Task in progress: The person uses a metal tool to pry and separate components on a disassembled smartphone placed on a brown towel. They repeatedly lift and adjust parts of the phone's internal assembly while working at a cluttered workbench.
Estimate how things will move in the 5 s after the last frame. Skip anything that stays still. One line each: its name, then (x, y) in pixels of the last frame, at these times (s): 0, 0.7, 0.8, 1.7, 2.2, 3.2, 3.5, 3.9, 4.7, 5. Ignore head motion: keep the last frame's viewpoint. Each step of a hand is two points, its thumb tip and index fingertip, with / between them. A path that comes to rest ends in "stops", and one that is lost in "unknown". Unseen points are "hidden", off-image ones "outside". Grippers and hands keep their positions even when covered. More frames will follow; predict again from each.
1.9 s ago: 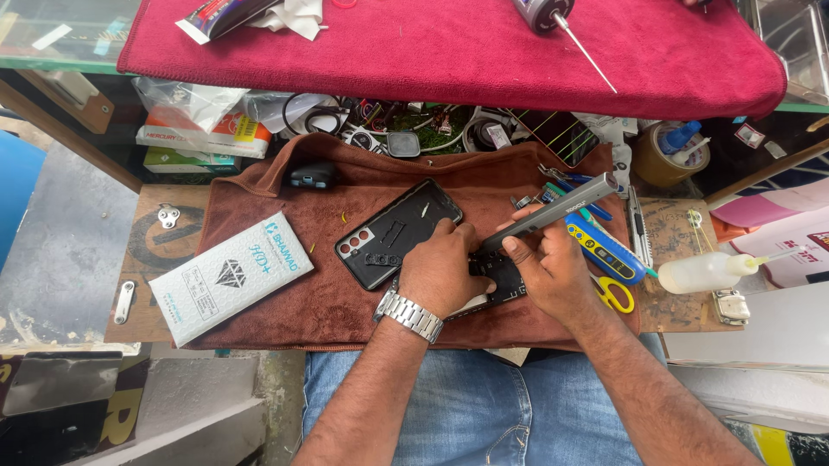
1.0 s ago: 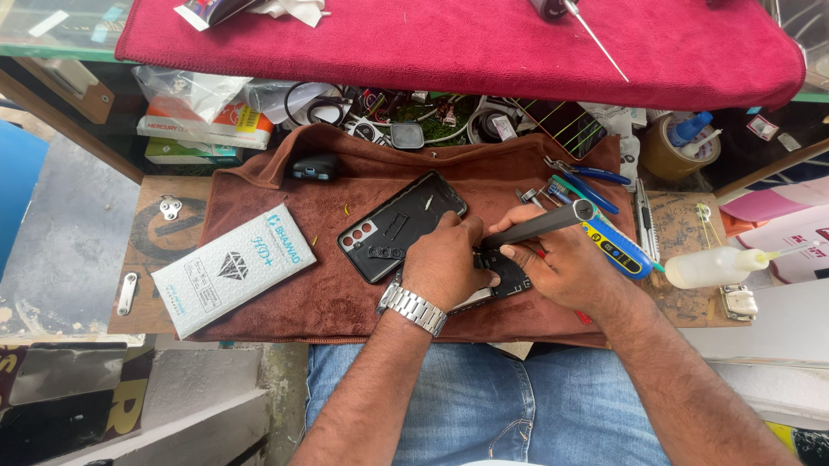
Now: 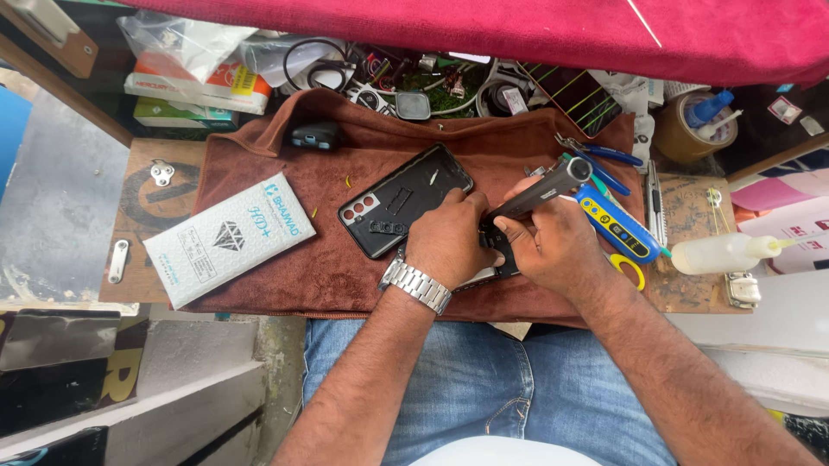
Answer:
grey electric screwdriver: (534, 197) (701, 224) (710, 243) (703, 240) (636, 208) (594, 185) (602, 192) (599, 186) (658, 209) (647, 214)
disassembled smartphone: (487, 256) (490, 247) (490, 235) (496, 246) (509, 267) (509, 260) stops
left hand: (498, 265)/(485, 218) (492, 291)/(479, 207) (511, 273)/(472, 197) (512, 281)/(481, 216) (529, 295)/(515, 243) (522, 288)/(510, 242) stops
right hand: (497, 222)/(507, 207) (633, 234)/(644, 217) (645, 251)/(653, 235) (647, 253)/(661, 213) (585, 227)/(599, 197) (546, 222)/(557, 199) (547, 222)/(562, 204) (542, 219)/(558, 202) (606, 224)/(609, 213) (594, 227)/(599, 220)

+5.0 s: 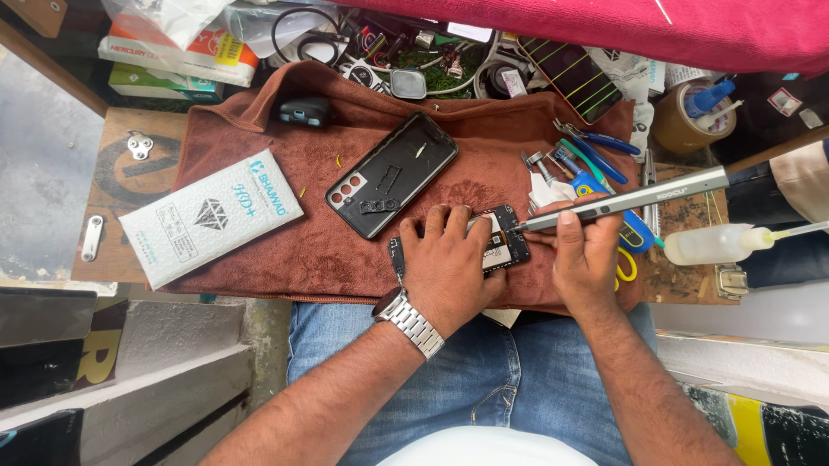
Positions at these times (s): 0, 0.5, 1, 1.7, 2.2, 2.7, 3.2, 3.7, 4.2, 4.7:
grey electric screwdriver: (622, 201) (608, 197) (595, 188) (584, 198) (642, 202) (625, 210) (599, 216) (594, 208) (630, 223) (617, 230)
right hand: (568, 213)/(575, 207) (546, 218)/(557, 204) (535, 220)/(550, 198) (527, 222)/(537, 211) (569, 224)/(579, 204) (564, 232)/(578, 211) (549, 240)/(550, 223) (542, 237)/(546, 221) (562, 253)/(568, 232) (553, 257)/(556, 241)

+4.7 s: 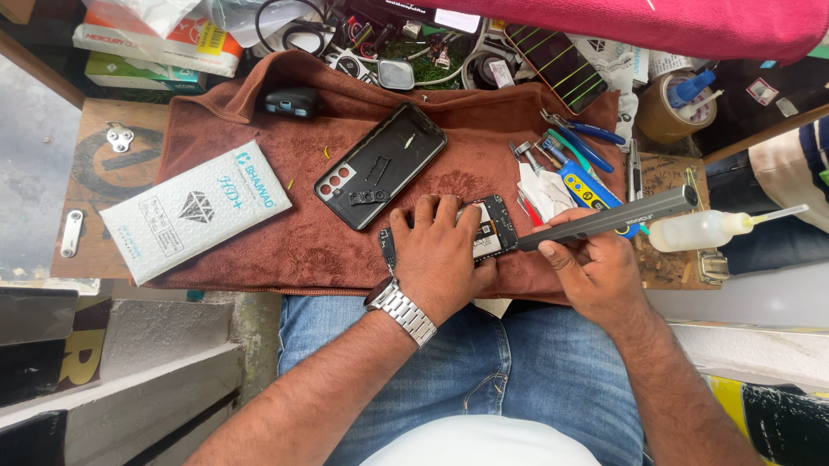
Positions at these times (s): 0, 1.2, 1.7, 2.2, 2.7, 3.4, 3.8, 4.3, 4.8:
grey electric screwdriver: (605, 219) (597, 229) (605, 219) (601, 219) (592, 214) (574, 211) (638, 219) (620, 226) (620, 225)
right hand: (543, 247)/(546, 231) (541, 256)/(538, 238) (540, 238)/(543, 223) (536, 237)/(536, 222) (531, 234)/(537, 221) (519, 235)/(524, 220) (568, 236)/(573, 217) (556, 244)/(564, 228) (556, 243)/(562, 227)

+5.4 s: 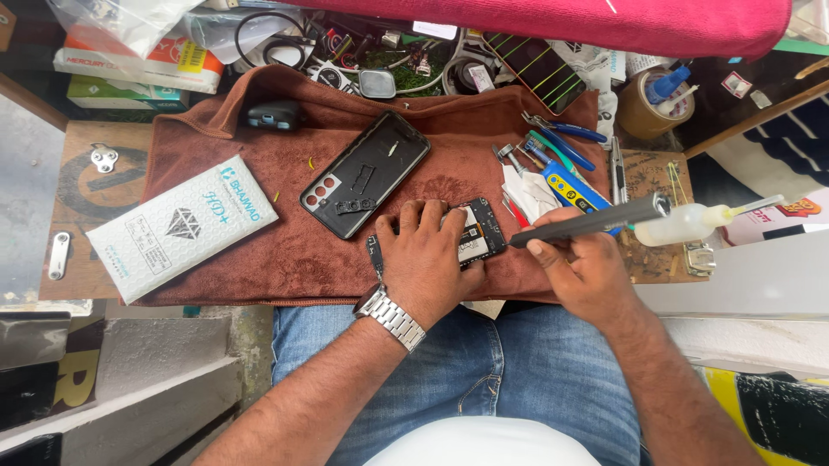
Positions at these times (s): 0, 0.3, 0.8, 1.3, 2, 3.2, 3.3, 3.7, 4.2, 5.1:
grey electric screwdriver: (589, 223) (596, 224) (591, 221) (592, 230) (591, 196) (563, 192) (566, 195) (582, 177) (568, 176) (561, 165)
right hand: (531, 244)/(532, 230) (541, 248)/(540, 230) (537, 247)/(532, 230) (535, 251)/(529, 236) (531, 216)/(537, 202) (517, 219)/(519, 201) (513, 221)/(514, 205) (528, 207)/(531, 187) (513, 200)/(516, 181) (510, 197)/(516, 182)

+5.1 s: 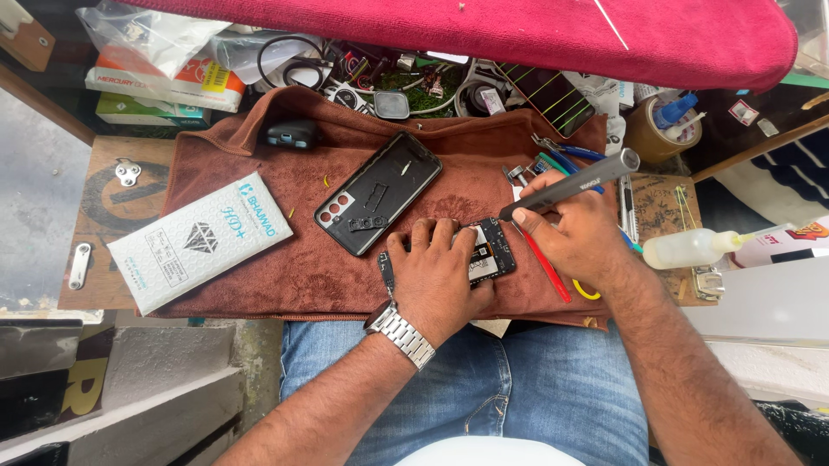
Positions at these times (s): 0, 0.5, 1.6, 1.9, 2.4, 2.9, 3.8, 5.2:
grey electric screwdriver: (569, 188) (559, 196) (556, 194) (557, 189) (531, 206) (509, 205) stops
disassembled smartphone: (471, 255) (470, 256) (469, 258) (467, 255) (469, 255) (464, 252) (446, 259) (467, 253)
left hand: (482, 287)/(470, 233) (481, 286)/(469, 235) (482, 285)/(468, 237) (480, 283)/(467, 233) (480, 284)/(467, 232) (486, 278)/(463, 232) (374, 228)/(359, 227) (400, 276)/(431, 215)
right hand: (518, 217)/(524, 203) (515, 222)/(520, 211) (510, 218)/(519, 207) (512, 220)/(519, 206) (534, 248)/(535, 220) (516, 247)/(533, 223) (524, 300)/(534, 275) (532, 289)/(530, 269)

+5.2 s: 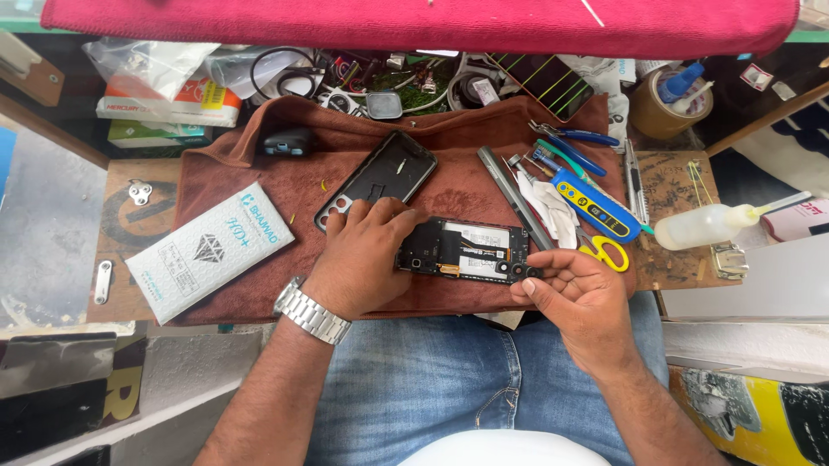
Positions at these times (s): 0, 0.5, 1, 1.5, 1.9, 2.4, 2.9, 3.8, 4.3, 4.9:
disassembled smartphone: (462, 250) (433, 249) (420, 241) (430, 239) (432, 239) (440, 240) (446, 244) (452, 252) stops
left hand: (397, 277)/(423, 214) (371, 257)/(381, 252) (378, 263)/(380, 257) (376, 266)/(381, 259) (377, 265)/(381, 259) (388, 262)/(385, 262) (394, 259)/(376, 237) (389, 261)/(381, 255) (385, 248)/(383, 246) (407, 262)/(398, 249)
right hand: (534, 283)/(532, 262) (418, 276)/(417, 256) (413, 275)/(411, 256) (414, 266)/(411, 256) (413, 268)/(412, 261) (422, 273)/(418, 265) (422, 287)/(417, 272) (480, 294)/(482, 216) (480, 292)/(484, 219) (480, 292)/(487, 221)

